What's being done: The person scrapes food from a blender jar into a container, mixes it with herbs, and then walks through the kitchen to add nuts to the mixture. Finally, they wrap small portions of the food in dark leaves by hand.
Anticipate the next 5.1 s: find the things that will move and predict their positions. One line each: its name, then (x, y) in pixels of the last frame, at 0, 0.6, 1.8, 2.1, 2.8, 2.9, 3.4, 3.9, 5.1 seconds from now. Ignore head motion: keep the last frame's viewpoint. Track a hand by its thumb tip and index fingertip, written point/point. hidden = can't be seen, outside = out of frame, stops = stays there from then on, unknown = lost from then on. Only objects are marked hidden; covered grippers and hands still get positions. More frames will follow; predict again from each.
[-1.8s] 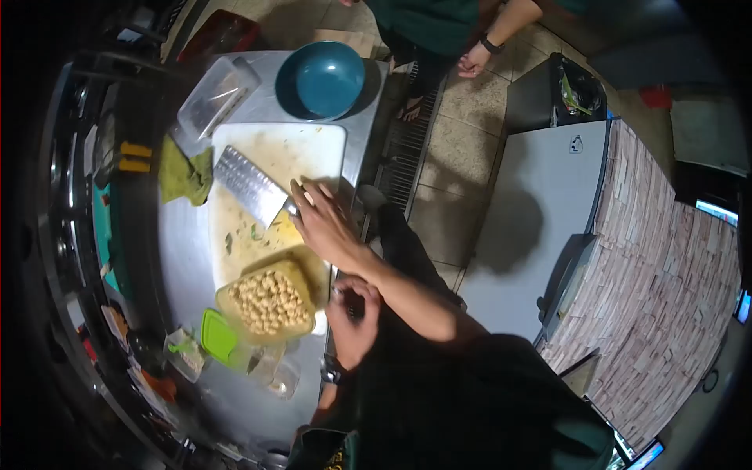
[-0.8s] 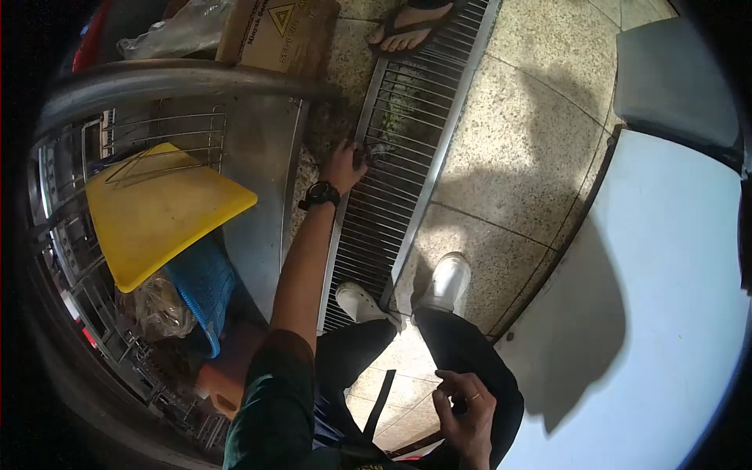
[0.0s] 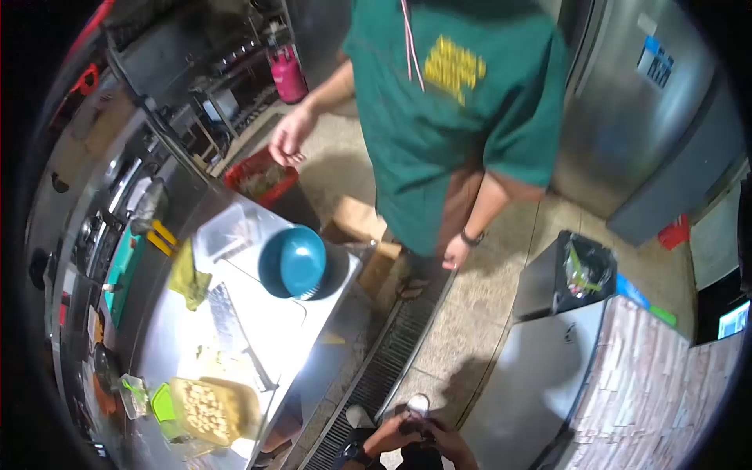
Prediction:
small clear jar with dark contents: (414, 423) (239, 380) (283, 321) (282, 320) (277, 318) (280, 319) (277, 318) (262, 319) (252, 312)
left hand: (417, 434)/(420, 422) (247, 397)/(238, 369) (237, 331)/(239, 320) (233, 326)/(231, 318) (239, 331)/(245, 318) (237, 333)/(242, 323) (234, 318)/(232, 315) (255, 319)/(237, 313) (253, 328)/(248, 311)
right hand: (424, 420)/(417, 422) (231, 354)/(241, 361) (287, 328)/(287, 311) (287, 329)/(288, 313) (276, 330)/(279, 307) (282, 329)/(283, 310) (280, 327)/(280, 309) (265, 328)/(259, 310) (253, 320)/(239, 290)

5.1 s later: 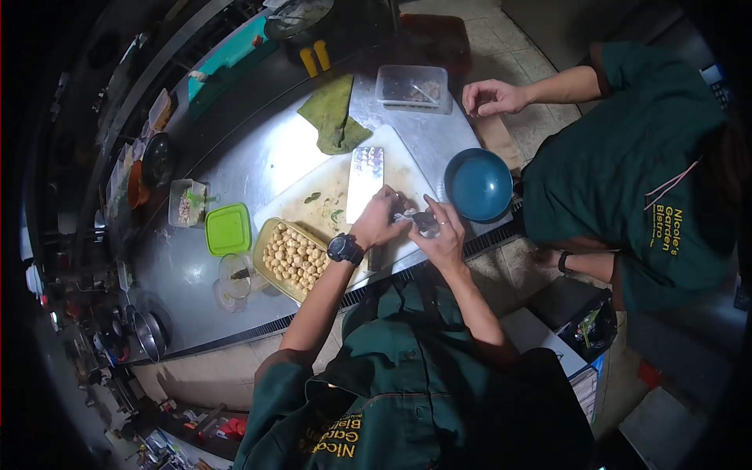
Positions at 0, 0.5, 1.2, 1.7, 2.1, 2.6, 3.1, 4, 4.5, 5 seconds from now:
small clear jar with dark contents: (425, 221) (426, 216) (435, 209) (430, 212) (428, 214) (437, 213) (433, 217) (448, 208) (440, 207) hidden
small dark round cap: (402, 207) (407, 201) (411, 217) (410, 218) (400, 219) (396, 215) (393, 233) (410, 228) (412, 229) (404, 225)
left hand: (406, 223)/(407, 204) (408, 222)/(411, 198) (413, 227)/(414, 217) (407, 233)/(406, 227) (412, 228)/(404, 199) (409, 222)/(408, 201) (408, 237)/(402, 215) (428, 237)/(421, 209) (430, 238)/(423, 212) (421, 232)/(416, 213)
right hand: (419, 225)/(427, 197) (416, 220)/(430, 202) (434, 218)/(439, 210) (431, 220)/(434, 208) (429, 222)/(427, 206) (436, 222)/(437, 212) (438, 230)/(438, 220) (452, 226)/(465, 208) (448, 222)/(452, 208) unknown

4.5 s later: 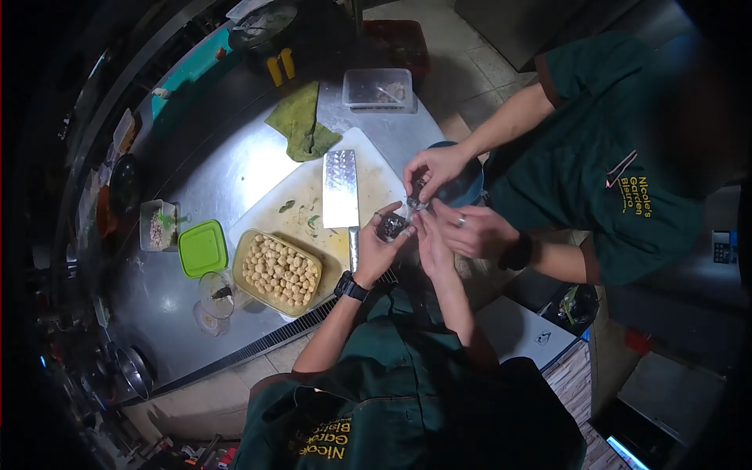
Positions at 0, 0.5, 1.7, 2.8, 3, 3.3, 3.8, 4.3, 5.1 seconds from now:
small clear jar with dark contents: (417, 201) hidden (414, 197) (410, 225) (411, 224) (411, 223) (449, 263) (507, 326) (426, 243)
left hand: (411, 231)/(401, 207) (401, 227)/(394, 209) (406, 229)/(398, 204) (384, 227)/(380, 213) (384, 234)/(377, 218) (383, 230)/(375, 227) (414, 421)/(422, 431) (473, 330)/(473, 327) (426, 266)/(414, 246)

